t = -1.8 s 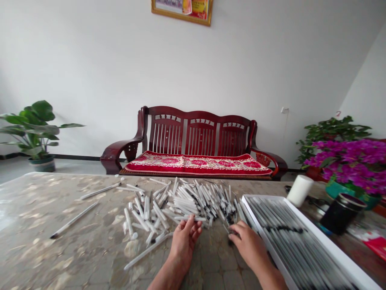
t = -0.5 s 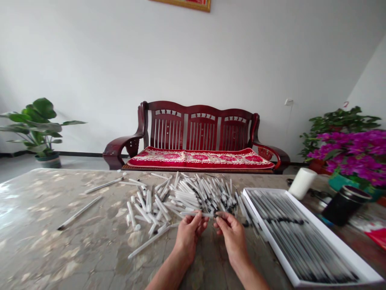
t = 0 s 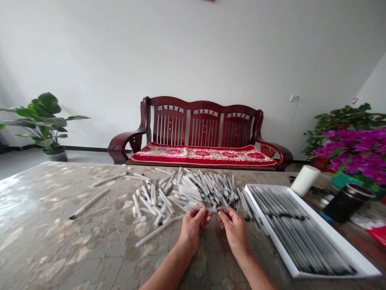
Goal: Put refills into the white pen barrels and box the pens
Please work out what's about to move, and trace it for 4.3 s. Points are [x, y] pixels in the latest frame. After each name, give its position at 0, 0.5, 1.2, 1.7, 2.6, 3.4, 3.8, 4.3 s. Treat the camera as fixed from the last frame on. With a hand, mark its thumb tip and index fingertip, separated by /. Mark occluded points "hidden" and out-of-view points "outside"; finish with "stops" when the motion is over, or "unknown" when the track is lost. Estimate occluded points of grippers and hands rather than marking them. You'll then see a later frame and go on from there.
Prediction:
white pen barrel: [202, 209] [204, 210] [202, 210] [204, 211] [207, 211] [219, 244] hidden hidden
left hand: [207, 208]/[204, 208] [209, 209]/[206, 209] [209, 209]/[207, 211] [211, 210]/[208, 211] [212, 212]/[209, 212] [220, 222]/[221, 232] [206, 206]/[205, 208] [201, 204]/[200, 207]
right hand: [218, 210]/[217, 210] [221, 210]/[219, 218] [219, 212]/[217, 217] [220, 210]/[220, 224] [221, 208]/[221, 225] [224, 208]/[221, 220] [267, 221]/[257, 217] [270, 222]/[263, 224]

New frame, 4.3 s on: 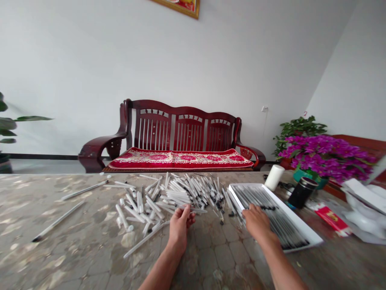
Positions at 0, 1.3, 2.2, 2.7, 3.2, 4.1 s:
white pen barrel: hidden [202, 211] [201, 208] [205, 212] [244, 190] hidden
left hand: [191, 205]/[190, 209] [193, 206]/[190, 209] [191, 210]/[190, 208] [201, 214]/[198, 211] [198, 212]/[195, 211] [190, 212]/[189, 211]
right hand: [250, 215]/[244, 218] [206, 212]/[204, 209] [208, 210]/[206, 207] [209, 213]/[208, 210] [238, 183]/[241, 188] [213, 203]/[212, 201]

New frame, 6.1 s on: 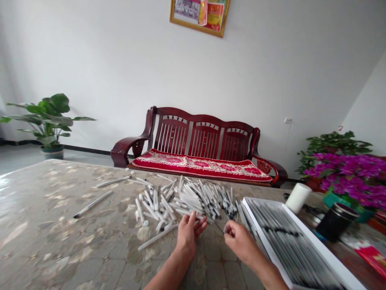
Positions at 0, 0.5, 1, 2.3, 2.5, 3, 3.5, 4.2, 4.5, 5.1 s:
white pen barrel: [192, 214] [193, 214] [195, 214] [201, 217] [202, 217] [204, 219] [204, 220] stops
left hand: [196, 211]/[194, 216] [198, 211]/[195, 216] [203, 210]/[198, 217] [208, 215]/[205, 216] [210, 216]/[206, 217] [212, 219]/[208, 219] [213, 219]/[208, 219] [214, 221]/[210, 222] stops
right hand: [227, 235]/[225, 236] [227, 240]/[222, 241] [228, 231]/[220, 229] [221, 224]/[222, 226] [219, 222]/[218, 221] [218, 222]/[217, 224] [220, 220]/[217, 228] [221, 219]/[218, 232] stops

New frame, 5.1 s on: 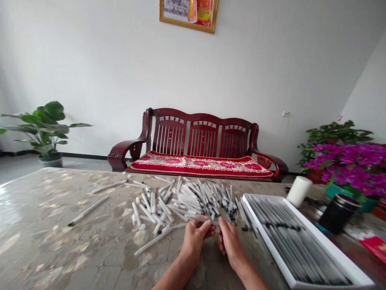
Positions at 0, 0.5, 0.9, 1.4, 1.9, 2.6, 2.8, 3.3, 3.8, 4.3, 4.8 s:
white pen barrel: [204, 221] [213, 243] [210, 214] [208, 215] [208, 216] [207, 213] [214, 220] [260, 203] hidden hidden hidden
left hand: [213, 221]/[210, 222] [217, 227]/[220, 244] [198, 206]/[194, 210] [200, 209]/[197, 212] [203, 212]/[200, 213] [203, 212]/[200, 213] [210, 220]/[207, 219] [206, 221]/[206, 217] [199, 211]/[196, 211] [202, 220]/[200, 222] [182, 231]/[182, 227]
right hand: [218, 216]/[219, 232] [222, 217]/[221, 230] [217, 224]/[207, 217] [222, 222]/[217, 222] [219, 220]/[214, 218] [223, 220]/[216, 212] [218, 221]/[214, 218] [256, 191]/[257, 199] [256, 201]/[258, 204] [206, 213]/[205, 211] [204, 212]/[202, 212]

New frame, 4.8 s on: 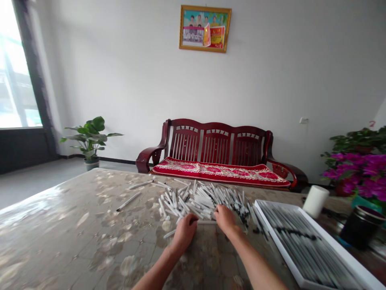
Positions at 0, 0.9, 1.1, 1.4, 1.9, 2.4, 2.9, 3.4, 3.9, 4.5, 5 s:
white pen barrel: hidden hidden hidden hidden hidden [183, 212] [185, 213] [188, 213] [195, 219] [190, 214] [187, 214]
thin black pen refill: hidden hidden hidden hidden hidden [207, 214] [207, 215] [208, 215] hidden hidden [216, 217]
left hand: [199, 225]/[200, 222] [198, 212]/[197, 217] [198, 211]/[197, 216] [200, 211]/[201, 215] [201, 214]/[199, 216] [189, 211]/[189, 212] [190, 212]/[190, 213] [195, 210]/[193, 214] [206, 218]/[205, 222] [197, 212]/[194, 213] [193, 212]/[192, 213]
right hand: [217, 213]/[216, 213] [212, 218]/[207, 214] [224, 218]/[219, 216] [233, 212]/[225, 210] [217, 213]/[214, 214] [219, 216]/[215, 218] [218, 217]/[215, 218] [218, 217]/[215, 218] [206, 223]/[205, 208] [234, 217]/[231, 217] [226, 220]/[220, 218]

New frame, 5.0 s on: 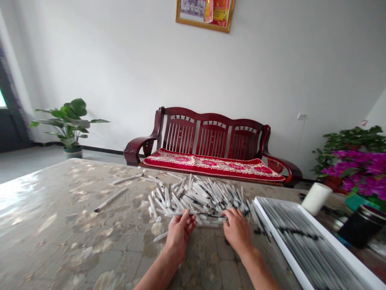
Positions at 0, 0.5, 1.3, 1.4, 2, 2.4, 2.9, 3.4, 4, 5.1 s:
white pen barrel: [181, 213] [181, 213] [183, 213] [185, 213] [188, 215] [190, 215] [192, 217] [191, 216] [193, 218] hidden
thin black pen refill: [214, 216] [210, 214] [202, 211] [201, 212] hidden hidden hidden hidden hidden hidden
left hand: [188, 212]/[187, 213] [190, 209]/[187, 211] [191, 211]/[189, 212] [192, 211]/[190, 212] [196, 212]/[193, 213] [198, 214]/[194, 215] [201, 215]/[197, 217] stops
right hand: [225, 219]/[219, 217] [219, 213]/[211, 210] [211, 210]/[209, 209] [208, 211]/[207, 210] [204, 214]/[204, 214] [206, 214]/[205, 220] [207, 214]/[207, 226] [206, 216]/[205, 224] [206, 215]/[206, 226] [242, 209]/[238, 208]

